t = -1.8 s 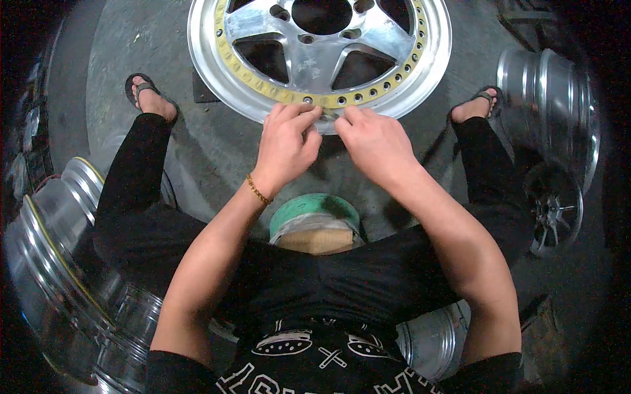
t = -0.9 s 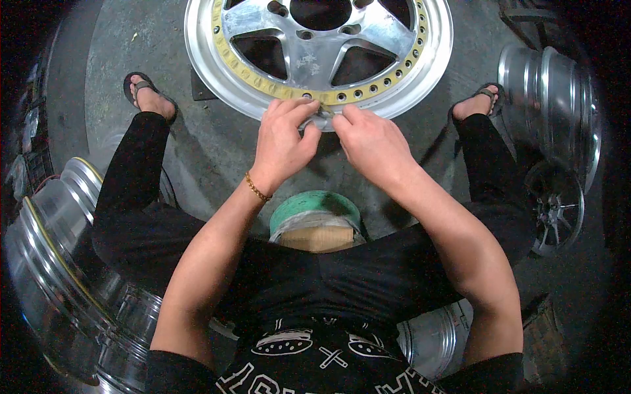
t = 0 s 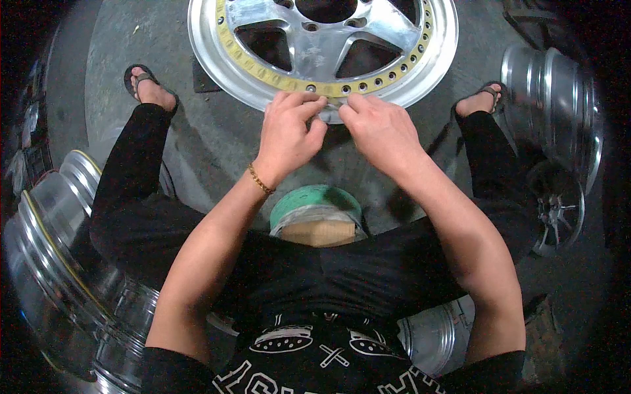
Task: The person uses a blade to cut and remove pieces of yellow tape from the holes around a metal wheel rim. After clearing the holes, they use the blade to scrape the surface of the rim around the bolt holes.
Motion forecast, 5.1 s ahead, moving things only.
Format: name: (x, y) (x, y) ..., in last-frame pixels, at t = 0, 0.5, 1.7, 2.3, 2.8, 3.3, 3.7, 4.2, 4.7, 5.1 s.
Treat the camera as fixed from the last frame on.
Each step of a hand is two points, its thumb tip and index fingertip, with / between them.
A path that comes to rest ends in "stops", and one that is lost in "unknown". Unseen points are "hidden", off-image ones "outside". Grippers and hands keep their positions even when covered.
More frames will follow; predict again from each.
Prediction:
left hand: (314, 116)/(322, 98) (316, 117)/(324, 102) (319, 113)/(322, 98) (316, 114)/(320, 99) (321, 119)/(323, 100) (318, 116)/(322, 97) (318, 116)/(322, 97) (319, 117)/(322, 97) (321, 118)/(323, 99) (326, 120)/(326, 102)
right hand: (351, 120)/(354, 116) (355, 116)/(355, 109) (351, 118)/(354, 115) (351, 121)/(354, 118) (353, 117)/(354, 114) (351, 118)/(354, 115) (351, 118)/(355, 116) (352, 117)/(356, 115) (352, 118)/(354, 113) (355, 107)/(356, 102)

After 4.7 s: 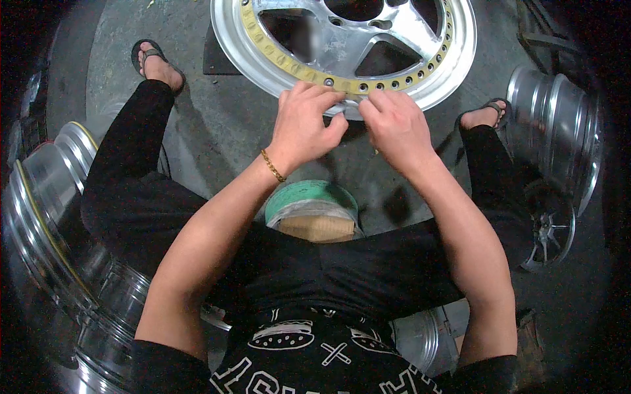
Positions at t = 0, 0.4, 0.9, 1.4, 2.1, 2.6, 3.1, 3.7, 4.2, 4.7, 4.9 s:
flat metal blade: (355, 100) (357, 96) (357, 98) (357, 97) (371, 58) (364, 82) (354, 94) (351, 96) stops
left hand: (337, 112)/(340, 94) (342, 115)/(343, 98) (339, 113)/(339, 97) (343, 116)/(342, 98) (321, 65)/(319, 55) (347, 67)/(371, 59) (332, 94)/(337, 84) (328, 108)/(333, 103) stops
right hand: (368, 116)/(371, 111) (373, 105)/(374, 101) (372, 110)/(374, 107) (373, 106)/(374, 102) (379, 79)/(384, 70) (385, 74)/(356, 76) (368, 95)/(370, 84) (357, 97)/(366, 95) stops

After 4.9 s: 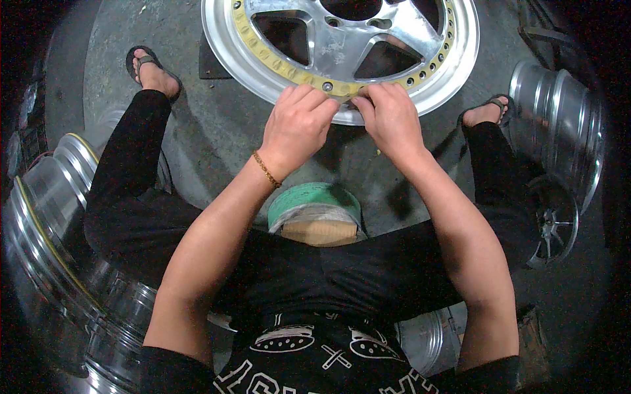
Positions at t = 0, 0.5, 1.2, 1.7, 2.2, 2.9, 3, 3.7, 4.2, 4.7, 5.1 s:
left hand: (330, 113)/(331, 109) (322, 109)/(329, 105) (320, 104)/(327, 99) (321, 104)/(326, 100) (319, 105)/(325, 99) (319, 102)/(325, 98) (320, 103)/(325, 98) (318, 102)/(326, 98) (320, 93)/(329, 88) (318, 96)/(325, 93) (321, 92)/(332, 90)

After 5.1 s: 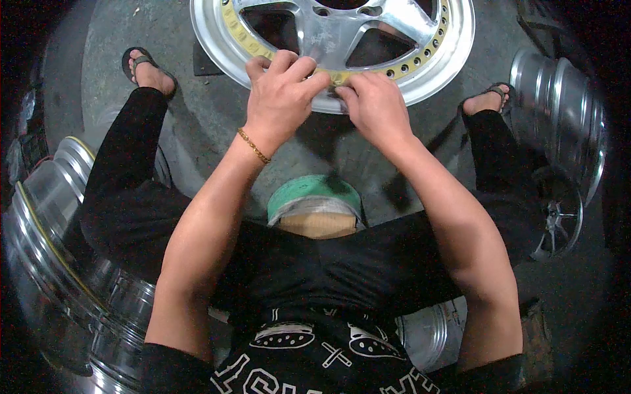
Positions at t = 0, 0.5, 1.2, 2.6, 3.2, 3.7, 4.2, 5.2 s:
flat metal blade: (333, 90) (335, 89) (332, 90) (333, 89) (332, 90) (335, 90) (313, 57) (303, 67)
left hand: (312, 81)/(323, 78) (308, 85)/(318, 83) (314, 81)/(323, 80) (314, 75)/(326, 76) (308, 84)/(320, 78) (314, 76)/(326, 76) (313, 57)/(312, 53) (324, 72)/(304, 76)
right hand: (340, 88)/(351, 88) (344, 88)/(353, 87) (337, 89)/(348, 87) (340, 89)/(345, 85) (340, 87)/(349, 85) (342, 87)/(346, 83) (381, 72)/(387, 61) (347, 103)/(345, 89)

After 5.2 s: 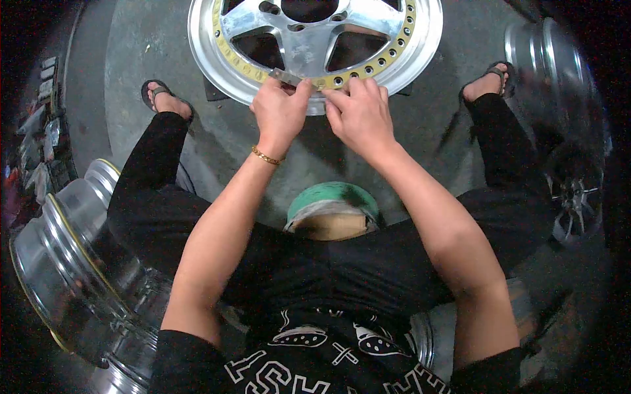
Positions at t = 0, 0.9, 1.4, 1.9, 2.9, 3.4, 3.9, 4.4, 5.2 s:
flat metal blade: (288, 78) (285, 81) (289, 83) (289, 85) (294, 81) (297, 79) (305, 78) (303, 75) (313, 73)
left hand: (306, 79)/(292, 86) (307, 81)/(294, 82) (308, 81)/(296, 77) (308, 82)/(298, 79) (311, 81)/(303, 75) (312, 78)/(304, 73) (315, 78)/(313, 68) (316, 77)/(312, 68) (320, 78)/(322, 67)

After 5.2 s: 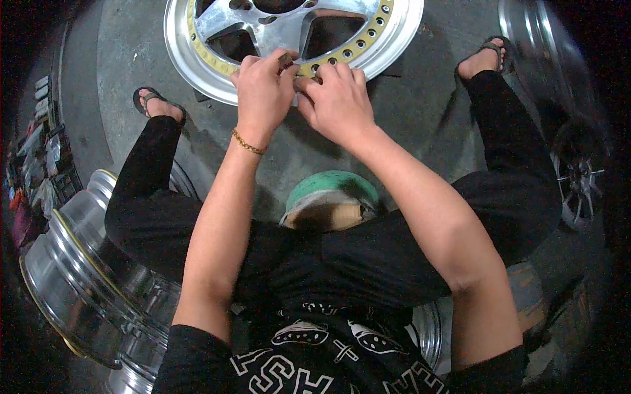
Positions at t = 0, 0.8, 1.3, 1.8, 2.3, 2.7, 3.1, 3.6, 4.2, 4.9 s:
flat metal blade: (287, 62) (262, 44) (278, 15) (338, 34) (310, 57) (301, 61) (291, 62) (287, 64) stops
left hand: (295, 65)/(296, 55) (283, 38)/(279, 25) (261, 36)/(265, 44) (298, 86)/(296, 67) (298, 87)/(293, 70) (300, 90)/(293, 72) (300, 89)/(293, 78) (302, 90)/(294, 77) (301, 89)/(294, 77) (302, 89)/(294, 71)
right hand: (303, 96)/(302, 81) (312, 37)/(301, 42) (283, 5)/(285, 15) (329, 32)/(337, 28) (316, 56)/(310, 49) (319, 58)/(303, 50) (311, 62)/(301, 52) (306, 63)/(296, 54) (301, 62)/(294, 55) (299, 63)/(293, 56)

